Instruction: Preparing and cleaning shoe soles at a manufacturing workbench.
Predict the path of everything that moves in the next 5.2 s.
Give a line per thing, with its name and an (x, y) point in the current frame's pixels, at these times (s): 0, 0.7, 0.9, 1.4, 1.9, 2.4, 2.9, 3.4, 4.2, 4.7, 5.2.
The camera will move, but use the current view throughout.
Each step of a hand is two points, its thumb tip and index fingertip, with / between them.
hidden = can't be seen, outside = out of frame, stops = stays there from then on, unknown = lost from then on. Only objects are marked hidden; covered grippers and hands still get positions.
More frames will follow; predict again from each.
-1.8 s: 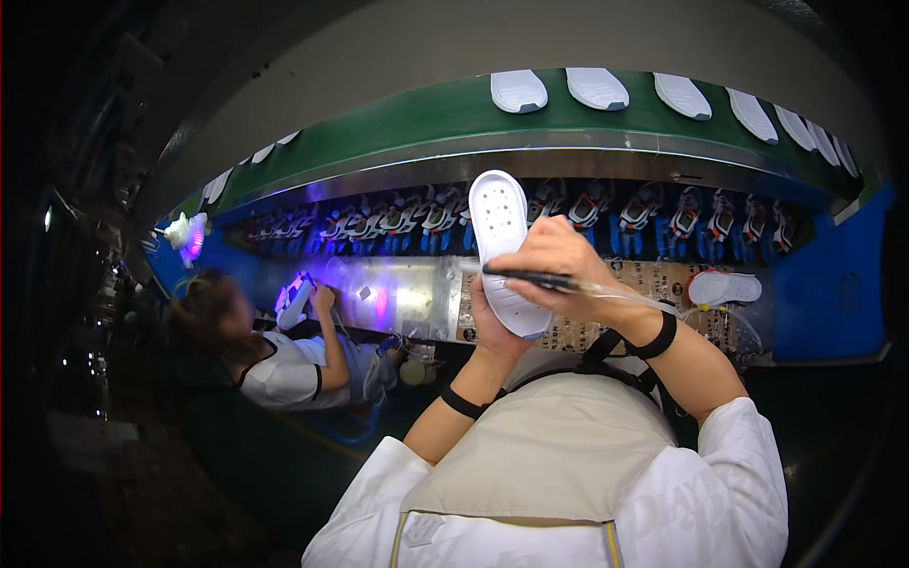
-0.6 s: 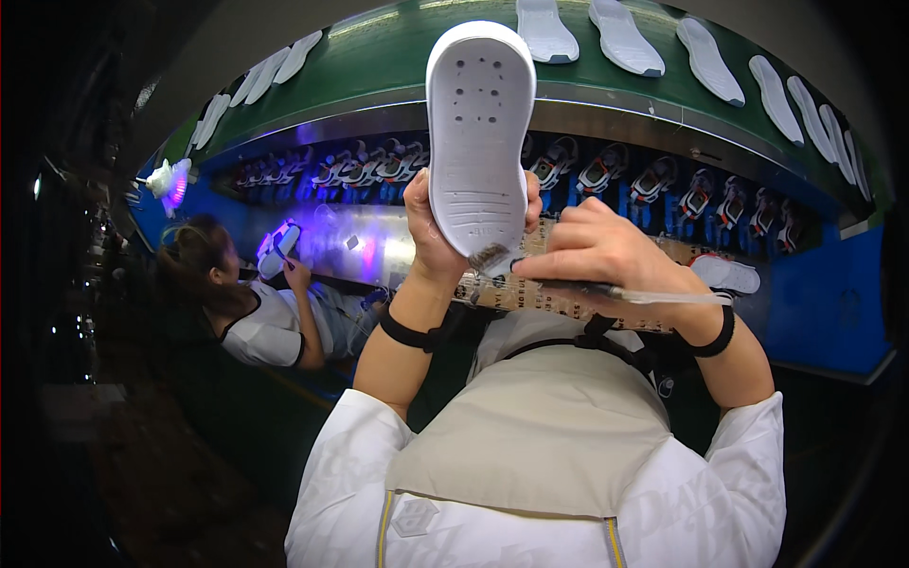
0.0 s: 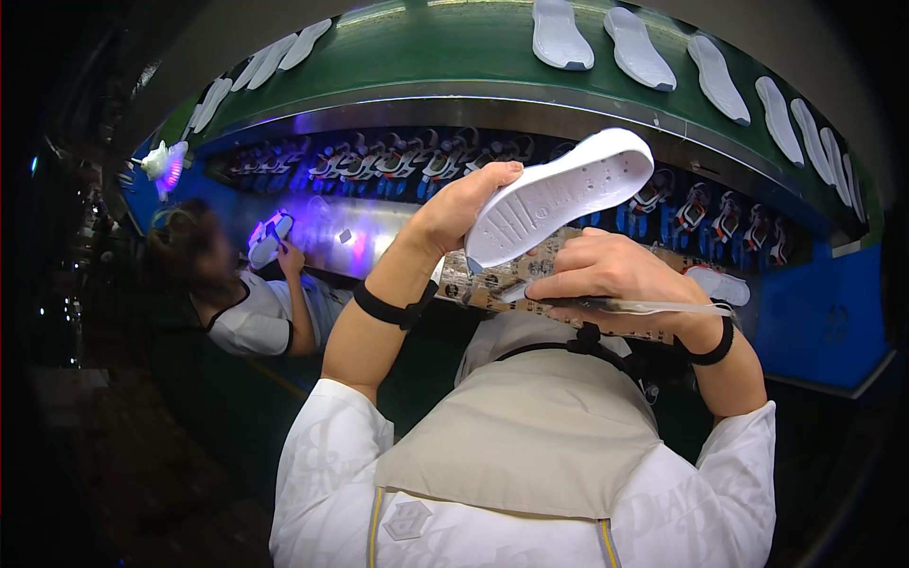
black glue brush with clear tube: (565, 300) (581, 270) (593, 259) (607, 247) (605, 242) (603, 236) (547, 242) (569, 240) (566, 267) (580, 256) (572, 247)
white shoe sole: (558, 196) (453, 52) (467, 42) stops
white shoe sole: hidden hidden hidden hidden hidden (481, 269) (526, 262) (512, 232) (481, 160) (560, 190) (525, 203)
left hand: (514, 164)/(542, 190) (414, 53)/(471, 44) (423, 69)/(464, 81) (288, 55)/(305, 53) (273, 85)/(287, 81) (430, 223)/(493, 219) (479, 220)/(536, 207) (457, 197)/(517, 172) (410, 118)/(527, 123) (563, 125)/(588, 155) (531, 147)/(544, 166)
right hand: (561, 316)/(535, 297) (568, 289)/(558, 256) (582, 270)/(577, 244) (594, 249)/(592, 224) (587, 234)/(591, 218) (593, 239)/(586, 224) (530, 244)/(526, 221) (550, 249)/(542, 225) (553, 286)/(534, 260) (574, 280)/(555, 247) (566, 264)/(545, 238)

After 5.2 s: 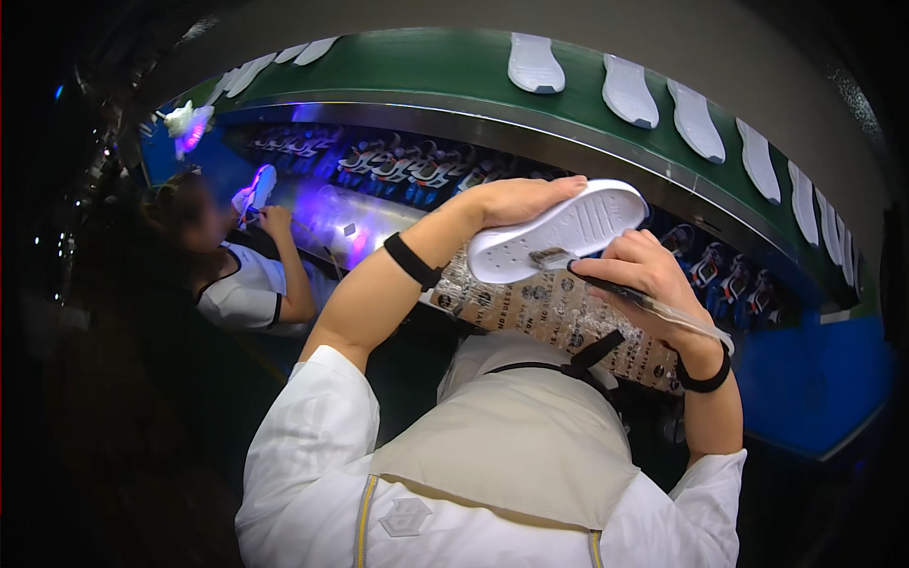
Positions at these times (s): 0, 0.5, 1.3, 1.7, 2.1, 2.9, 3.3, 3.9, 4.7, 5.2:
black glue brush with clear tube: (604, 281) (598, 278) (541, 304) (593, 238) (552, 255) (529, 300) (543, 318) (555, 290) (565, 269) (587, 274)
white shoe sole: (558, 233) (477, 266) (531, 245) (539, 257) (528, 252) (484, 196) (496, 173) (555, 219) (458, 61) (458, 61)
left hand: (578, 182)/(581, 201) (415, 235)/(470, 236) (500, 251)/(540, 243) (498, 252)/(553, 252) (488, 247)/(537, 238) (447, 199)/(509, 191) (445, 167)/(524, 173) (518, 181)/(544, 205) (433, 73)/(488, 87) (303, 53)/(320, 46)
right hand: (594, 297)/(582, 269) (587, 285)/(583, 273) (533, 306)/(531, 293) (572, 236)/(577, 215) (541, 253)/(540, 229) (515, 298)/(504, 269) (526, 345)/(506, 320) (544, 311)/(532, 278) (550, 281)/(550, 256) (578, 282)/(579, 264)

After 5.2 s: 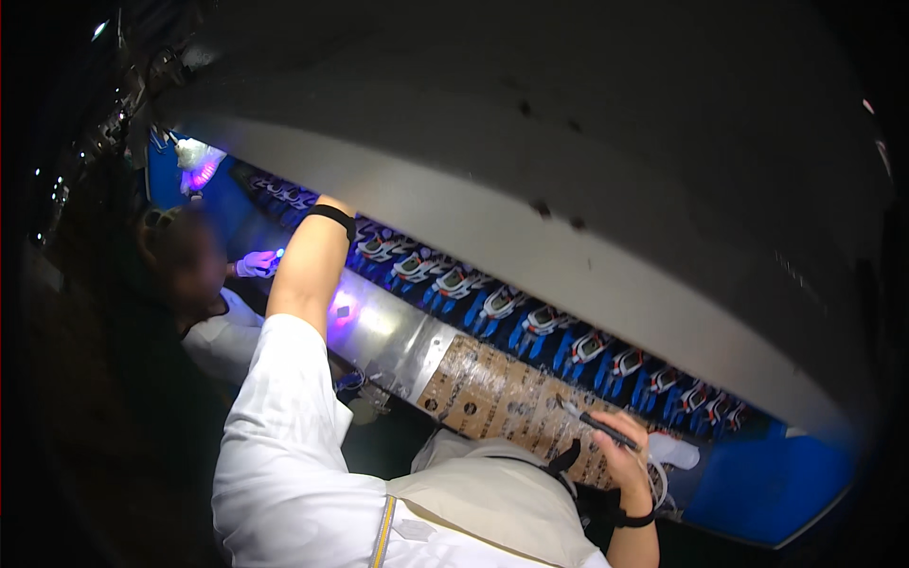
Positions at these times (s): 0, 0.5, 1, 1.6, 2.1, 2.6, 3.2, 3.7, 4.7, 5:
black glue brush with clear tube: (602, 427) (608, 406) (610, 394) (558, 396) (555, 414) (547, 448) (556, 437) (563, 428) (526, 427) (549, 405)
white shoe sole: hidden hidden (484, 404) (523, 411) (502, 388) (482, 353) (533, 329) (568, 348) (456, 337) (440, 383)
left hand: (340, 118)/(360, 114) (301, 142)/(314, 135) (465, 340)/(482, 344) (489, 364)/(540, 361) (465, 339)/(518, 335) (443, 309)/(518, 316) (485, 250)/(582, 307) (595, 287)/(602, 321) (435, 284)/(483, 305) (397, 349)/(442, 373)
right hand: (593, 435)/(596, 417) (589, 406)/(595, 401) (605, 397)/(601, 384) (540, 398)/(546, 381) (538, 420)/(539, 401) (524, 459)/(517, 438) (541, 446)/(531, 426) (550, 440)/(543, 419) (514, 439)/(507, 419) (539, 409)/(535, 398)

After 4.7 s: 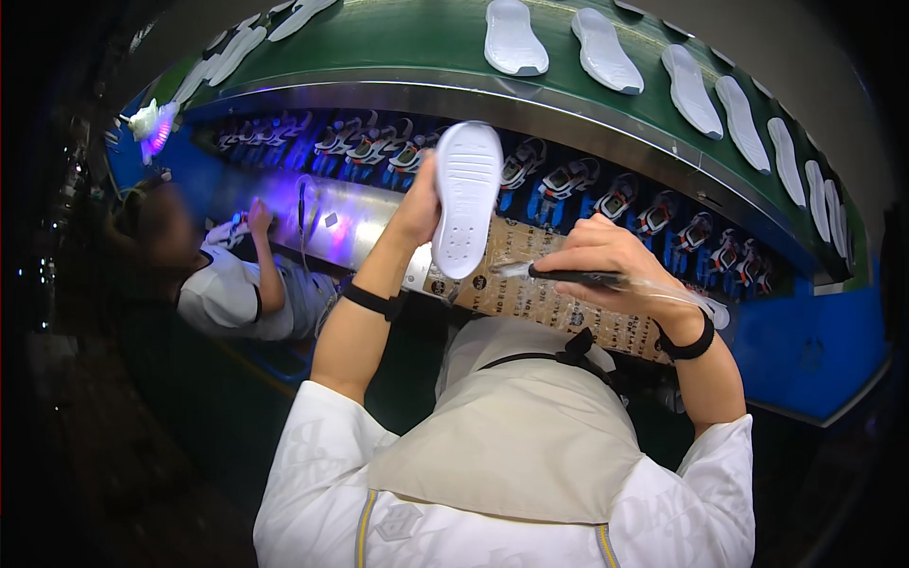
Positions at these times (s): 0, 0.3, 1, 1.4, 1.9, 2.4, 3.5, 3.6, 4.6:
black glue brush with clear tube: (568, 275) (585, 256) (541, 296) (557, 218) (563, 219) (545, 272) (559, 262) (560, 270) (574, 249)
white shoe sole: (466, 199) (459, 269) (518, 218) (528, 231) (515, 218) (486, 184) (538, 172) (535, 174) hidden
left hand: (430, 146)/(488, 159) (406, 243)/(459, 258) (489, 227)/(533, 218) (497, 230)/(553, 227) (480, 220)/(529, 205) (453, 194)/(514, 179) (486, 145)/(528, 171) (487, 147)/(527, 174) (342, 48)/(367, 49)
right hand: (557, 293)/(545, 268) (574, 262)/(568, 251) (538, 292)/(533, 277) (550, 218)/(551, 194) (543, 233)/(538, 206) (529, 296)/(511, 274) (556, 295)/(531, 273) (556, 293)/(530, 271) (565, 261)/(560, 239)

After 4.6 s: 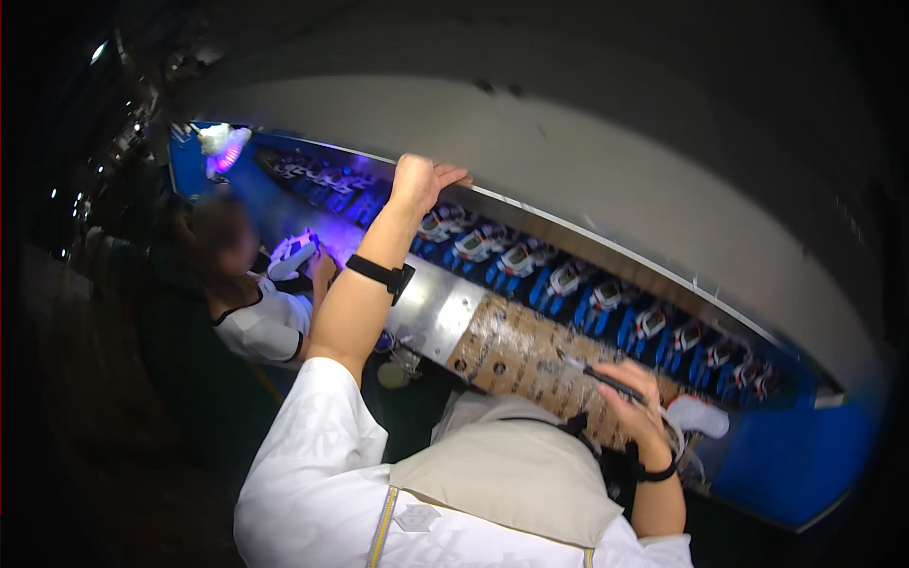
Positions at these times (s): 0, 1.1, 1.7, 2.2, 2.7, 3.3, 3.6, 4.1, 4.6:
black glue brush with clear tube: (611, 381) (633, 331) (601, 346) (574, 355) (549, 371) (552, 390) (567, 398) (571, 419) (584, 406)
white shoe sole: hidden (397, 136) (514, 347) (532, 369) (517, 323) (489, 290) (500, 289) (571, 308) (570, 311)
left hand: (435, 130)/(459, 136) (355, 127)/(370, 119) (465, 304)/(525, 302) (488, 319)/(544, 314) (482, 271)/(541, 274) (442, 236)/(518, 256) (435, 226)/(542, 254) (560, 222)/(617, 266) (613, 250)/(612, 287)
right hand: (600, 389)/(601, 369) (620, 333)/(624, 318) (586, 350)/(581, 334) (559, 369)/(553, 345) (534, 390)/(528, 368) (535, 412)/(521, 387) (548, 411)/(536, 387) (561, 428)/(547, 406) (570, 414)/(553, 394)

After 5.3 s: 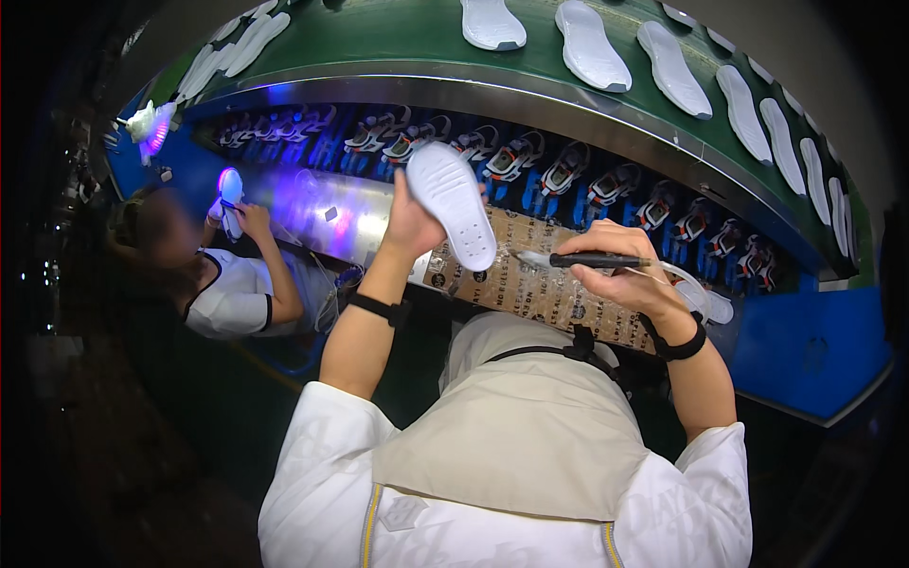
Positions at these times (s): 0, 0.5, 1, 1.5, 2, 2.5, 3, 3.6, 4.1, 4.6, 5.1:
black glue brush with clear tube: (585, 260) (567, 249) (534, 302) (534, 229) (554, 227) (555, 261) (563, 312) (552, 297) (550, 282) (570, 255) (597, 231)
white shoe sole: (453, 204) (495, 261) (509, 215) (511, 216) (518, 210) (492, 186) (480, 153) (537, 178) (465, 163) (408, 31) hidden
left hand: (398, 165)/(462, 160) (471, 259)/(509, 261) (470, 219)/(525, 210) (471, 221)/(525, 207) (479, 207)/(532, 190) (450, 198)/(504, 172) (423, 162)/(518, 149) (470, 149)/(535, 173) (421, 148)/(485, 151) (392, 47)/(434, 59) (235, 85)/(239, 89)
right hand: (572, 274)/(560, 253) (550, 250)/(548, 246) (528, 304)/(522, 285) (513, 233)/(507, 205) (543, 229)/(537, 201) (540, 273)/(527, 242) (548, 336)/(527, 313) (537, 312)/(513, 286) (544, 307)/(523, 275) (551, 268)/(544, 238) (583, 240)/(581, 222)

